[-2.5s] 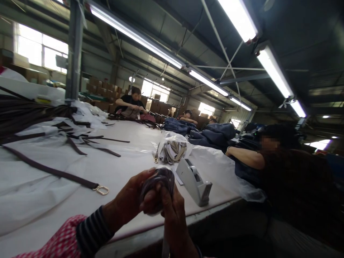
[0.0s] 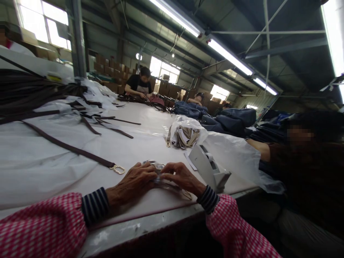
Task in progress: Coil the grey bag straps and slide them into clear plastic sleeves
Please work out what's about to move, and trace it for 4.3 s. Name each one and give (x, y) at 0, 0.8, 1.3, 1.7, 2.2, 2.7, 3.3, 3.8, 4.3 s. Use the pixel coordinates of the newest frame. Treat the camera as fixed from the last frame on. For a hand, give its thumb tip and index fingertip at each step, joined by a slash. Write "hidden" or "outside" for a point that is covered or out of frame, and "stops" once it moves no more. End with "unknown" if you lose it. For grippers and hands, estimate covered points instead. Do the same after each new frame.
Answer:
grey strap in clear plastic sleeve: (159, 176) (159, 176) (155, 171) (157, 175) (156, 174) (157, 164) (146, 158) (150, 161) (152, 162)
small paper tag: hidden hidden hidden hidden (187, 157) (187, 156) (172, 164) (157, 168) hidden
left hand: (157, 182)/(157, 182) (156, 182)/(158, 182) (156, 180)/(164, 180) (158, 183)/(161, 185) (155, 183)/(155, 185) (154, 165)/(151, 169) (150, 148)/(149, 156) (152, 150)/(154, 158) (156, 156)/(155, 160)
right hand: (161, 175)/(161, 172) (161, 169)/(160, 169) (156, 171)/(154, 171) (158, 174)/(156, 173) (187, 162)/(185, 162) (187, 161)/(187, 159) (180, 169)/(179, 173) (163, 176)/(164, 182) (156, 164)/(155, 172)

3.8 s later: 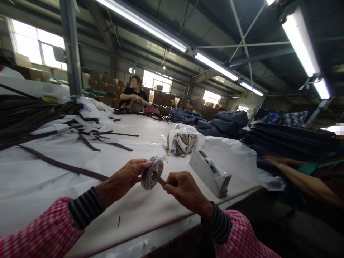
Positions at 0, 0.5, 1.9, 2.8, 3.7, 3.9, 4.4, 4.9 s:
grey strap in clear plastic sleeve: (152, 173) (154, 173) (154, 183) (153, 186) (154, 187) (151, 181) (153, 188) (154, 186)
left hand: (154, 162)/(156, 169) (157, 167)/(157, 171) (154, 192)/(151, 193) (156, 192)/(154, 177) (156, 193)/(158, 191) (155, 192)/(155, 194) (153, 196)/(152, 196) unknown
right hand: (166, 187)/(167, 193) (158, 175)/(158, 183) (157, 195)/(150, 201) (155, 190)/(153, 182) (156, 187)/(153, 190) (155, 188)/(151, 190) (160, 205)/(152, 195) (202, 184)/(197, 179)

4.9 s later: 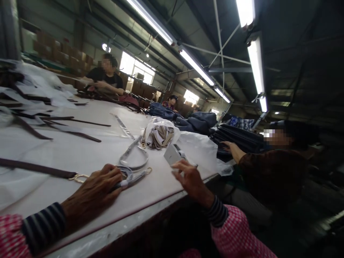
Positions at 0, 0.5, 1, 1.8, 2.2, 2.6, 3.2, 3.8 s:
grey strap in clear plastic sleeve: (124, 179) (126, 177) (123, 174) (118, 168) (116, 169) (117, 170) (108, 174) (112, 176)
piece of clear tape: hidden (193, 168) (197, 166) (169, 181) (124, 173) hidden hidden hidden
right hand: (173, 173)/(169, 169) (194, 163)/(194, 166) (198, 163)/(200, 165) (169, 179)/(172, 185) (123, 168)/(127, 176) (120, 170)/(125, 178) (118, 163)/(122, 174) (124, 172)/(116, 177)

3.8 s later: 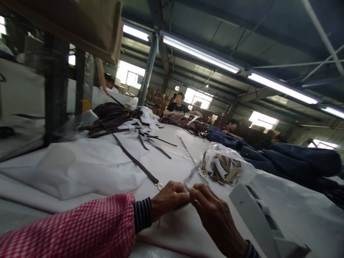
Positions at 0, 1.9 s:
right hand: (196, 198)/(189, 200) (162, 176)/(162, 172)

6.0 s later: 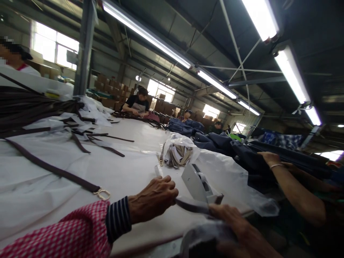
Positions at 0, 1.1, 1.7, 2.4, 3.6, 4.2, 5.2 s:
grey strap in clear plastic sleeve: (192, 206) (197, 193) (203, 198) (209, 195) (172, 197) (179, 221) (192, 227)
left hand: (174, 202)/(172, 202) (184, 196)/(175, 202) (178, 187)/(165, 190) (184, 191)/(175, 200) (182, 181)/(185, 183) (183, 206)/(184, 210) (193, 233)/(181, 238)
right hand: (222, 234)/(216, 210) (216, 207)/(216, 213) (223, 212)/(226, 223) (232, 208)/(231, 212) (155, 245)/outside (170, 257)/outside (195, 231)/(194, 234)

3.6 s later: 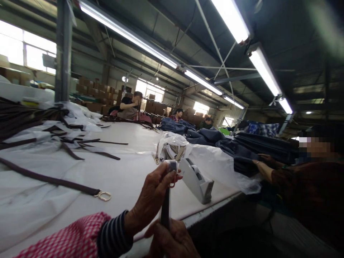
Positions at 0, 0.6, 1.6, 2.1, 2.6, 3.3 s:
grey strap in clear plastic sleeve: (168, 185) (176, 204) (187, 208) (182, 205) (185, 213) (192, 204)
left hand: (175, 171)/(178, 173) (178, 192)/(180, 195) (188, 211)/(179, 218) (180, 209)/(173, 210) (191, 214)/(176, 219) (194, 209)/(184, 217)
right hand: (157, 223)/(150, 246) (170, 232)/(180, 247) (190, 210)/(189, 213) (187, 209)/(183, 210) (194, 216)/(192, 218) (199, 201)/(198, 203)

